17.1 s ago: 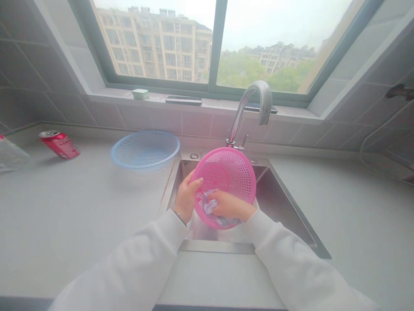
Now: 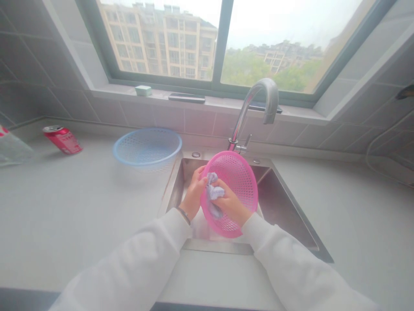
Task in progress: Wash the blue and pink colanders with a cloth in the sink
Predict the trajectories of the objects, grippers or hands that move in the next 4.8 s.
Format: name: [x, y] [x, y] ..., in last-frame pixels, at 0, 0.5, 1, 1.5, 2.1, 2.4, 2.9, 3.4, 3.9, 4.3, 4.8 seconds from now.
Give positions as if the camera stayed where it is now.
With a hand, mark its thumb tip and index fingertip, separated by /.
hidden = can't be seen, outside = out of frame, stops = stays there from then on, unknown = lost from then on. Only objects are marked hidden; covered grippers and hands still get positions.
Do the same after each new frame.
pink colander: [229, 194] [224, 194] [220, 195] [228, 201] [224, 196] [221, 197] [221, 199] [230, 188] [230, 200] [224, 190] [220, 188]
pale lavender cloth: [215, 194] [234, 177] [211, 207] [212, 202] [208, 206] [211, 212] [220, 206] [228, 191] [221, 187] [208, 201] [210, 205]
left hand: [209, 176]/[207, 168] [232, 210]/[222, 174] [199, 176]/[198, 166] [205, 179]/[209, 168] [199, 176]/[203, 166] [197, 170]/[203, 167] [217, 187]/[216, 173] [224, 199]/[215, 169] [213, 185]/[212, 171] [198, 173]/[200, 167] [199, 174]/[200, 166]
right hand: [208, 198]/[211, 190] [226, 175]/[230, 172] [210, 217]/[207, 207] [210, 209]/[207, 197] [208, 213]/[201, 204] [214, 219]/[207, 212] [216, 195]/[214, 182] [218, 189]/[218, 180] [221, 183]/[225, 179] [213, 212]/[206, 203] [218, 214]/[210, 209]

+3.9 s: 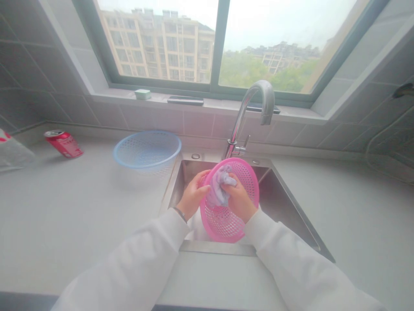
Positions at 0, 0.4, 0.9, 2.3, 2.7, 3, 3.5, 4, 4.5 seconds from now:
pink colander: [230, 200] [223, 190] [219, 189] [220, 205] [219, 196] [220, 192] [227, 199] [221, 202] [216, 204]
pale lavender cloth: [220, 187] [208, 203] [210, 206] [216, 218] [230, 187] [228, 191] [219, 189] [212, 217] [215, 219]
left hand: [212, 186]/[211, 172] [197, 175]/[199, 169] [199, 176]/[199, 167] [214, 187]/[207, 166] [226, 209]/[220, 175] [225, 203]/[218, 174] [212, 187]/[212, 171] unknown
right hand: [220, 184]/[224, 180] [213, 213]/[205, 204] [218, 215]/[210, 210] [208, 210]/[204, 203] [226, 181]/[223, 177] [220, 189]/[219, 183] [215, 189]/[220, 185] [216, 226]/[205, 217] [206, 205]/[203, 197]

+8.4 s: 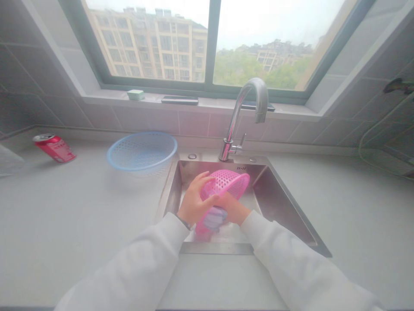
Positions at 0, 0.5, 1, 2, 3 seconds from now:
pink colander: [222, 195] [223, 189] [221, 189] [223, 188] [240, 198]
pale lavender cloth: [215, 217] [233, 186] [208, 202] [208, 203] [220, 185]
left hand: [218, 194]/[215, 179] [226, 210]/[217, 174] [199, 180]/[199, 166] [201, 183]/[200, 165] [216, 193]/[216, 173]
right hand: [206, 203]/[202, 199] [227, 177]/[223, 176] [215, 212]/[206, 205] [208, 208]/[202, 203] [213, 192]/[211, 187]

